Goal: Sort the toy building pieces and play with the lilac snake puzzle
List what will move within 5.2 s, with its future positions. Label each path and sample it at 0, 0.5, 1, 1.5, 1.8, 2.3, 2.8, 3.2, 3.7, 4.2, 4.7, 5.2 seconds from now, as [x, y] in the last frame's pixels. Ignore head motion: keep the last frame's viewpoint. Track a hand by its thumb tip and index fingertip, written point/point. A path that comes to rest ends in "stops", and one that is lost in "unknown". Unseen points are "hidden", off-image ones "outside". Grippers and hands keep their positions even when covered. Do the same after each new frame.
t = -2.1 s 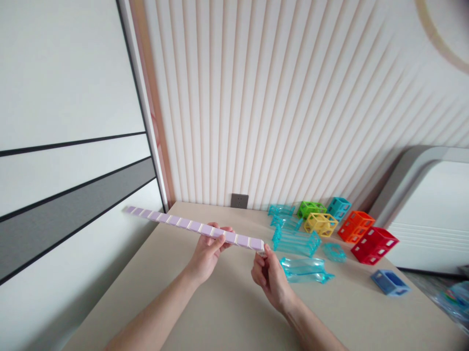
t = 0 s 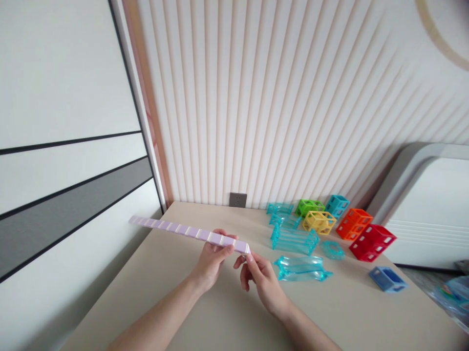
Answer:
lilac snake puzzle: [192, 232] [190, 235] [190, 234] [189, 233] [186, 234] [197, 237] [267, 256] [295, 269] [308, 306] [345, 321] [340, 319] [366, 330]
left hand: [233, 246]/[225, 237] [239, 256]/[231, 245] [239, 258]/[232, 246] [241, 262]/[235, 251] [241, 262]/[234, 251] [226, 241]/[228, 230] [206, 229]/[211, 223] [226, 245]/[224, 237] [222, 285]/[225, 271] [250, 297]/[255, 287] [251, 300]/[261, 289] [260, 308]/[276, 310]
right hand: [248, 252]/[237, 268] [245, 259]/[239, 275] [249, 258]/[242, 279] [253, 246]/[254, 275] [255, 245]/[245, 272] [264, 240]/[261, 267] [353, 273]/[363, 298] [410, 313]/[388, 300] [421, 334]/[395, 300] [445, 346]/[432, 324] [435, 344]/[421, 320] [324, 339]/[312, 298]

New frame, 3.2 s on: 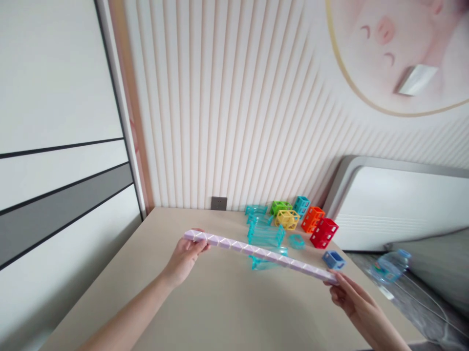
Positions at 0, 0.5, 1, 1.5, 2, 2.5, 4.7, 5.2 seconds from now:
lilac snake puzzle: [259, 253] [266, 278] [295, 289] [290, 289] [304, 291] [302, 292] [307, 285] [307, 285]
left hand: [206, 240]/[204, 235] [202, 276]/[205, 266] [227, 286]/[232, 276] [228, 288]/[236, 279] [236, 294]/[249, 294] [236, 293]/[251, 293] [214, 264]/[209, 274] [213, 264]/[209, 274]
right hand: [338, 277]/[329, 272] [344, 290]/[334, 272] [363, 300]/[359, 287] [358, 300]/[352, 285] [285, 310]/[276, 279] [350, 306]/[342, 285] [157, 330]/[159, 324] unknown

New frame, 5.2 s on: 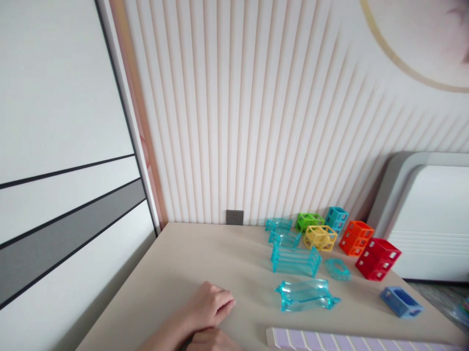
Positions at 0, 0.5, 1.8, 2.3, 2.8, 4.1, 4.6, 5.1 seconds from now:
straight teal track piece: [296, 253] [296, 253] [278, 248] [224, 236] [217, 235] [208, 234] stops
straight teal track piece: hidden [296, 258] [278, 255] [225, 243] [217, 242] [212, 243] [186, 232] [181, 239]
straight teal track piece: hidden [295, 264] [279, 263] [224, 252] [218, 250] [219, 255] [219, 255] [225, 255]
wavy teal track piece: [304, 289] [304, 289] [279, 279] [222, 267] [220, 266] [224, 270] stops
wavy teal track piece: [309, 301] [309, 301] [280, 291] [221, 278] [219, 276] [225, 281] stops
left hand: [231, 299]/[227, 312] [233, 299]/[226, 313] [264, 247]/[258, 238] [213, 240]/[213, 234] [205, 244]/[206, 241] [204, 244]/[201, 239] [179, 234]/[175, 233] [177, 243]/[173, 243]

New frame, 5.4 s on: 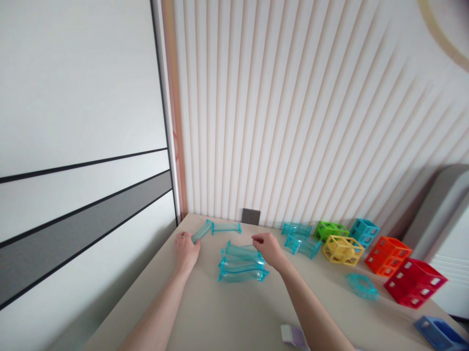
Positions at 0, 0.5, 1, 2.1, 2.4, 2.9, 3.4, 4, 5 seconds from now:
straight teal track piece: [243, 249] [246, 245] [255, 240] [249, 245] stops
wavy teal track piece: [243, 265] [245, 262] [246, 265] [243, 255] [241, 257] [249, 233] [226, 240] [215, 245] [215, 245]
curved teal track piece: [303, 246] [303, 246] [303, 246] [303, 246] [303, 246] [303, 246] [303, 246] hidden [287, 246]
left hand: [195, 239]/[194, 236] [240, 267]/[240, 253] [234, 268]/[239, 259] [233, 260]/[235, 248] [231, 260]/[235, 247] [229, 260]/[230, 231] [233, 270]/[241, 258] [245, 279]/[245, 276] [244, 279]/[245, 282]
right hand: [254, 242]/[249, 240] [261, 236]/[257, 234] [266, 234]/[268, 237] [249, 229]/[241, 237] [253, 242]/[239, 243] [262, 227]/[254, 225] [235, 240]/[234, 234] [273, 234]/[270, 230] [293, 252]/[294, 245]

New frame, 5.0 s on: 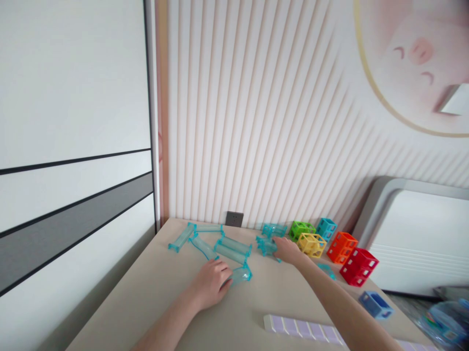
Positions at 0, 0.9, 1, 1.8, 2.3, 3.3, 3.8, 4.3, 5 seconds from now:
curved teal track piece: [267, 245] [212, 231] [213, 237] [213, 237] [213, 237] [213, 237] [213, 237] hidden hidden
curved teal track piece: [270, 253] [270, 253] [270, 253] [270, 253] [270, 253] [265, 251] [263, 251] [241, 240] [231, 241]
curved teal track piece: [275, 231] [275, 231] [275, 231] [271, 232] [268, 235] [209, 224] [211, 230] [211, 230] hidden
left hand: [229, 280]/[230, 282] [230, 282]/[231, 281] [230, 282]/[231, 281] [229, 282]/[232, 281] [229, 282]/[232, 281] [231, 284]/[230, 281] [229, 281]/[232, 280] [227, 262]/[230, 246] [220, 259]/[224, 251]
right hand: [272, 250]/[273, 244] [221, 231]/[223, 225] [226, 228]/[229, 222] [274, 235]/[274, 228] [267, 238]/[267, 231] [217, 228]/[218, 221] [271, 259]/[269, 250] [253, 237]/[254, 241] [271, 243]/[269, 234]

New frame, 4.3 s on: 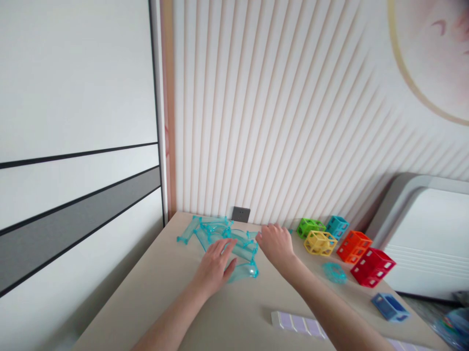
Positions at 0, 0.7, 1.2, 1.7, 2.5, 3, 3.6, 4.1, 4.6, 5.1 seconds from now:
curved teal track piece: [280, 229] [281, 232] [278, 233] [239, 230] [246, 230] [246, 230] [246, 230] [246, 230] hidden hidden
small teal ring piece: [334, 272] [334, 272] [334, 272] [334, 272] [304, 266] [233, 224] [232, 225] [232, 225] hidden hidden
yellow frame block: [314, 243] [314, 243] [314, 243] [314, 243] [314, 243] [314, 243] [315, 243] [276, 248] [232, 250] [208, 251]
yellow frame block: [327, 244] [327, 244] [327, 244] [327, 244] [327, 244] [327, 244] [327, 244] [286, 241] [243, 241] [239, 230]
left hand: [234, 257]/[237, 241] [227, 253]/[231, 246] [218, 248]/[220, 251] [219, 248]/[220, 252] [230, 256]/[231, 260] [228, 255]/[230, 260] [231, 259]/[233, 264] [243, 265]/[243, 245] [239, 260]/[227, 230] [211, 262]/[219, 239]
right hand: [261, 233]/[261, 237] [278, 239]/[276, 230] [281, 240]/[284, 235] [249, 226]/[251, 220] [300, 267]/[299, 253] [232, 229]/[237, 212] [313, 242]/[315, 234] [287, 242]/[286, 239] unknown

